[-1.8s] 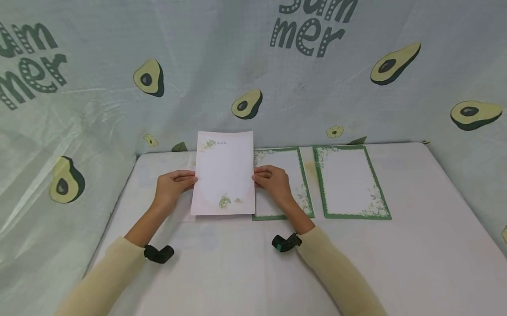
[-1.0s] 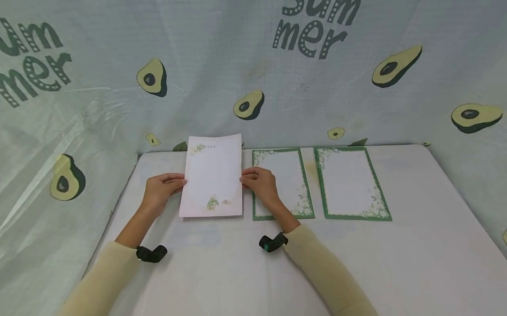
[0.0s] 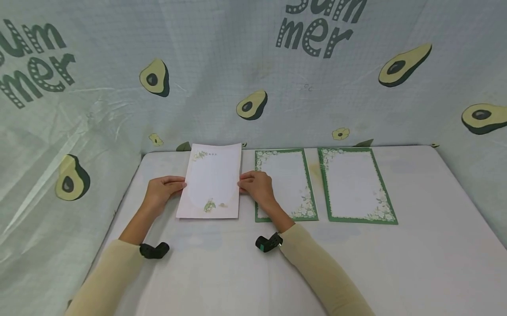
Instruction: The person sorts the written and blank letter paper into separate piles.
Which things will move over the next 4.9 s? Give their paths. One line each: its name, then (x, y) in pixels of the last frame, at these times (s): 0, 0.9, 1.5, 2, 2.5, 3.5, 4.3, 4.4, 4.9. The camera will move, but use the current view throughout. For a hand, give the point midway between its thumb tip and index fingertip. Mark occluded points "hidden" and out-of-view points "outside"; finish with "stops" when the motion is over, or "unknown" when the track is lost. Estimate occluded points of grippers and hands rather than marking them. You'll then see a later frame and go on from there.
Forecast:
left hand: (182, 181) (181, 181) (184, 180) (183, 181) (182, 183) (210, 187) (224, 189) (227, 191) (237, 191)
right hand: (235, 180) (235, 180) (236, 179) (234, 181) (237, 179) (276, 184) (304, 186) (307, 187) (310, 185)

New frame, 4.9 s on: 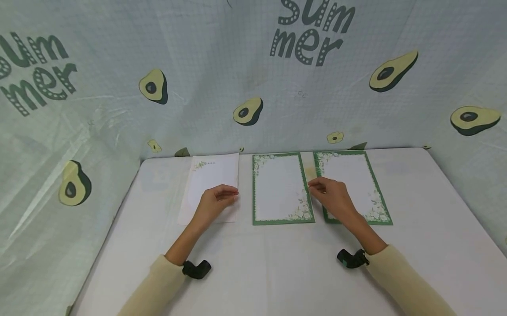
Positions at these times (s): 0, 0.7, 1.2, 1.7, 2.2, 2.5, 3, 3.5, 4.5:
left hand: (234, 195) (244, 190) (249, 183) (251, 182) (254, 179) (254, 181) (253, 183) stops

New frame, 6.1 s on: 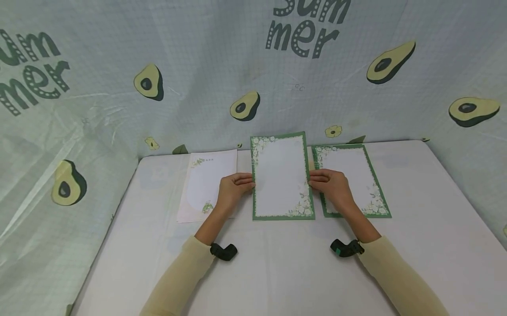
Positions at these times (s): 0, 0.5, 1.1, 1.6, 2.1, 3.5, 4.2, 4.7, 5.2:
green-bordered letter paper: (281, 176) (282, 175) (287, 172) (293, 171) (299, 170) (331, 172) (344, 169) (348, 167) (349, 166)
left hand: (251, 180) (252, 178) (255, 175) (260, 173) (266, 172) (297, 174) (308, 170) (311, 170) (313, 166)
right hand: (305, 177) (308, 175) (313, 172) (319, 172) (326, 172) (359, 175) (373, 173) (377, 172) (379, 170)

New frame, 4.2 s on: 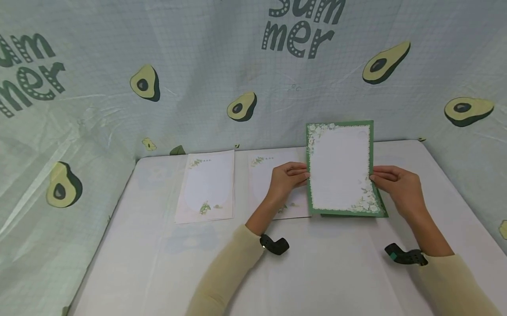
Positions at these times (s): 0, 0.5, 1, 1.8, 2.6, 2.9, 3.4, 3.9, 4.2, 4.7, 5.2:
green-bordered letter paper: (341, 169) (344, 167) (346, 166) (347, 170) (347, 177) (345, 178) stops
left hand: (305, 170) (308, 170) (310, 166) (313, 170) (313, 173) (312, 174) (316, 176) (314, 175) (314, 176) (314, 178) (298, 170)

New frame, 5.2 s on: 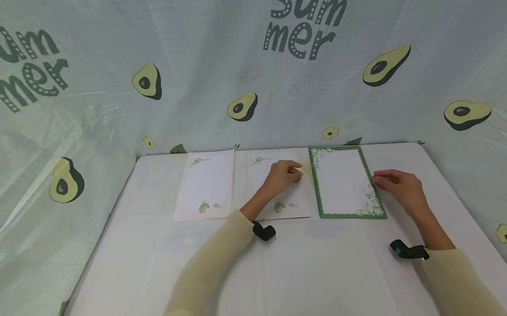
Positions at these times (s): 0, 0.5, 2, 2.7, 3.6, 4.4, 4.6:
left hand: (298, 170) (254, 171) (239, 183) (244, 183) (246, 181) stops
right hand: (371, 176) (345, 178) (304, 178) (300, 179) (300, 179) (297, 176) (298, 175)

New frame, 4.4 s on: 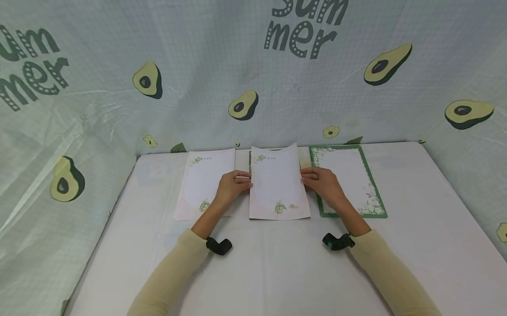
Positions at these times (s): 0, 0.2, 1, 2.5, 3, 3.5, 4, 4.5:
pink floral letter paper: (277, 183) (277, 182) (277, 175) (274, 175) (271, 174) (266, 174) (263, 174) (255, 173)
left hand: (248, 180) (248, 179) (247, 176) (243, 174) (239, 174) (235, 174) (232, 174) (224, 173)
right hand: (298, 175) (298, 175) (300, 170) (297, 170) (294, 169) (290, 169) (287, 169) (278, 169)

